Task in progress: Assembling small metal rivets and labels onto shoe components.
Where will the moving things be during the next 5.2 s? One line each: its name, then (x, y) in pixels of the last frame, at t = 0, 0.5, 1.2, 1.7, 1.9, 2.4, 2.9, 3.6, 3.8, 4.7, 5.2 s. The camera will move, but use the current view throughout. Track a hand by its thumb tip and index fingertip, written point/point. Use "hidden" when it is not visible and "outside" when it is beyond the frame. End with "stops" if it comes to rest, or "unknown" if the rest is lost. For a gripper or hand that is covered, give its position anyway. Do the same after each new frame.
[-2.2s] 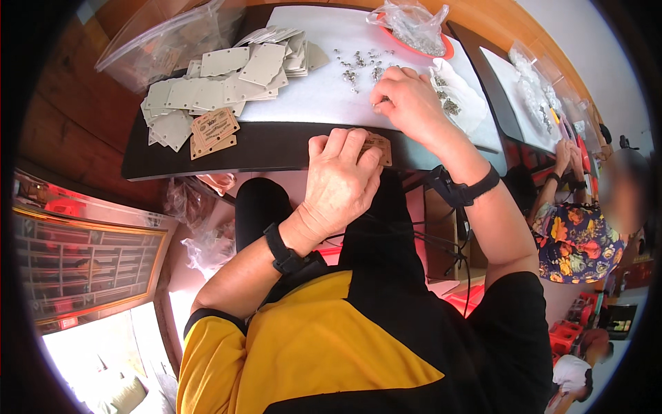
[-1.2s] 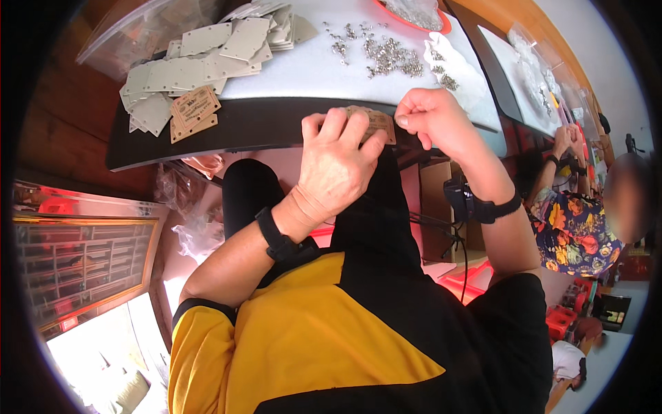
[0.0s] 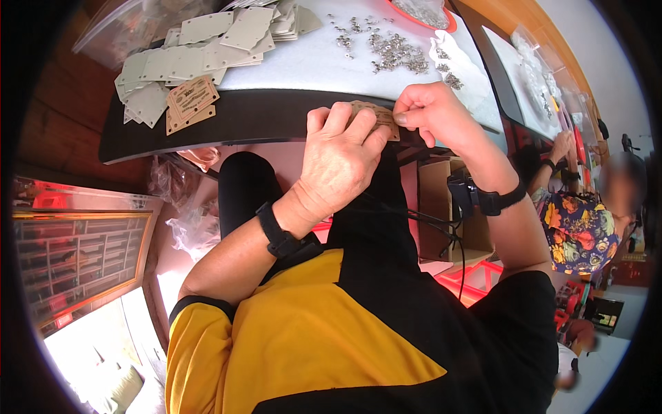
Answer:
brown printed label with gray backing: (379, 120) (378, 120) (377, 121) (378, 121) (378, 121) (375, 121) (376, 121) (374, 120) (373, 121) (367, 125) (379, 135)
left hand: (375, 148)/(386, 133) (373, 149)/(386, 133) (376, 154)/(386, 132) (370, 150)/(381, 130) (371, 149)/(382, 129) (368, 152)/(382, 130) (367, 152)/(381, 131) (370, 150)/(379, 130) (367, 151)/(375, 131) (349, 148)/(358, 129) (359, 153)/(369, 134)
right hand: (399, 118)/(402, 120) (396, 119)/(402, 118) (383, 74)/(388, 70) (393, 90)/(395, 95) (386, 102)/(385, 105) (382, 104)/(382, 106) (382, 105)/(383, 106) (378, 105)/(380, 105) (385, 81)/(386, 81) (381, 66)/(386, 65) (372, 110)/(371, 110)

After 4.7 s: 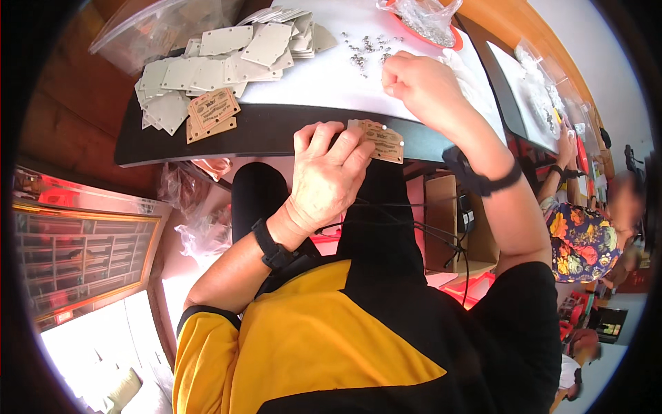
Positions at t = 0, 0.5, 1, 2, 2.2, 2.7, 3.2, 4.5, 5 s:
brown printed label with gray backing: (380, 142) (390, 151) (391, 150) (393, 155) (394, 155) (393, 154) (390, 150) (389, 148) (385, 143)
right hand: (392, 84)/(397, 84) (383, 127)/(383, 127) (385, 127)/(386, 126) (379, 125)/(375, 123) (380, 126)/(373, 123) (377, 124)/(371, 123) (386, 130)/(384, 126) (377, 124)/(380, 122) (374, 115)/(381, 115)

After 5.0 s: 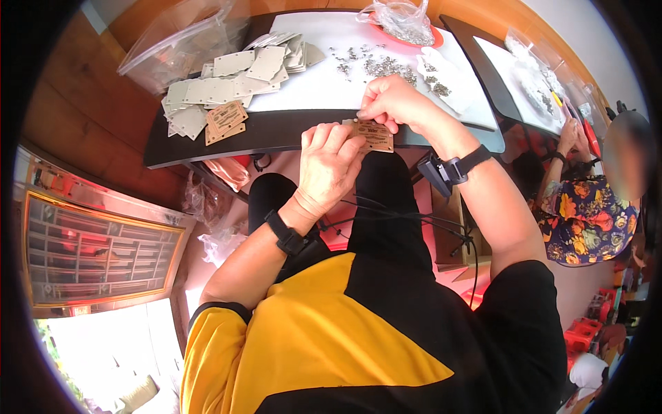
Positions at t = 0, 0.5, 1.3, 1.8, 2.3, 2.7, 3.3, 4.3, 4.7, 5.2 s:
brown printed label with gray backing: (371, 136) (360, 126) hidden hidden hidden hidden hidden hidden hidden hidden
brown printed label: (227, 117) (227, 117) (227, 115) (311, 111) (329, 105) (320, 128) (324, 123) (335, 125) (353, 98) hidden
gray backing piece with holes: (267, 63) (267, 63) (267, 63) (267, 63) (257, 55) (299, 109) hidden (335, 118) (350, 95) (350, 119)
left hand: (358, 156)/(364, 140) (334, 127)/(336, 123) (215, 125)/(216, 104) (288, 88)/(281, 79) (251, 61)/(248, 52) (285, 102)/(289, 99) (319, 133)/(315, 114) (326, 132)/(330, 110) (329, 109)/(320, 102) (335, 128)/(342, 121)
right hand: (361, 114)/(367, 113) (384, 99)/(385, 98) (379, 114)/(381, 110) (318, 113)/(318, 105) (340, 109)/(335, 97) (343, 127)/(332, 111) (354, 133)/(355, 108) (353, 129)/(358, 123) (380, 115)/(380, 104) (376, 110)/(383, 100)

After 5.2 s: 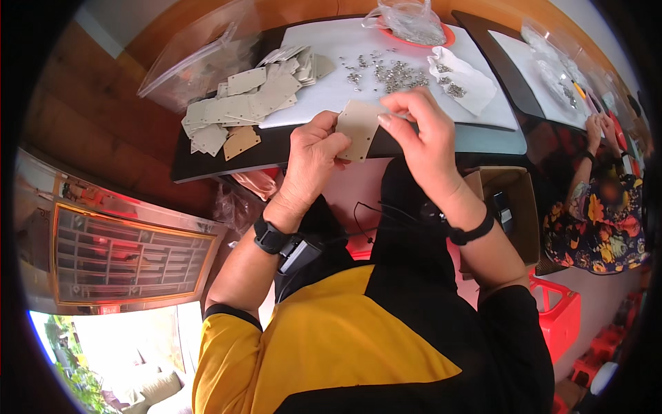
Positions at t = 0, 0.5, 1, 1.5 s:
gray backing piece with holes: (358, 129) (380, 135) stops
left hand: (345, 139)/(353, 130) (367, 145)/(371, 127) (363, 146)/(368, 124) (363, 146)/(369, 121)
right hand: (384, 118)/(389, 108) (394, 120)/(389, 115) (389, 129)/(384, 117) (390, 131)/(384, 116)

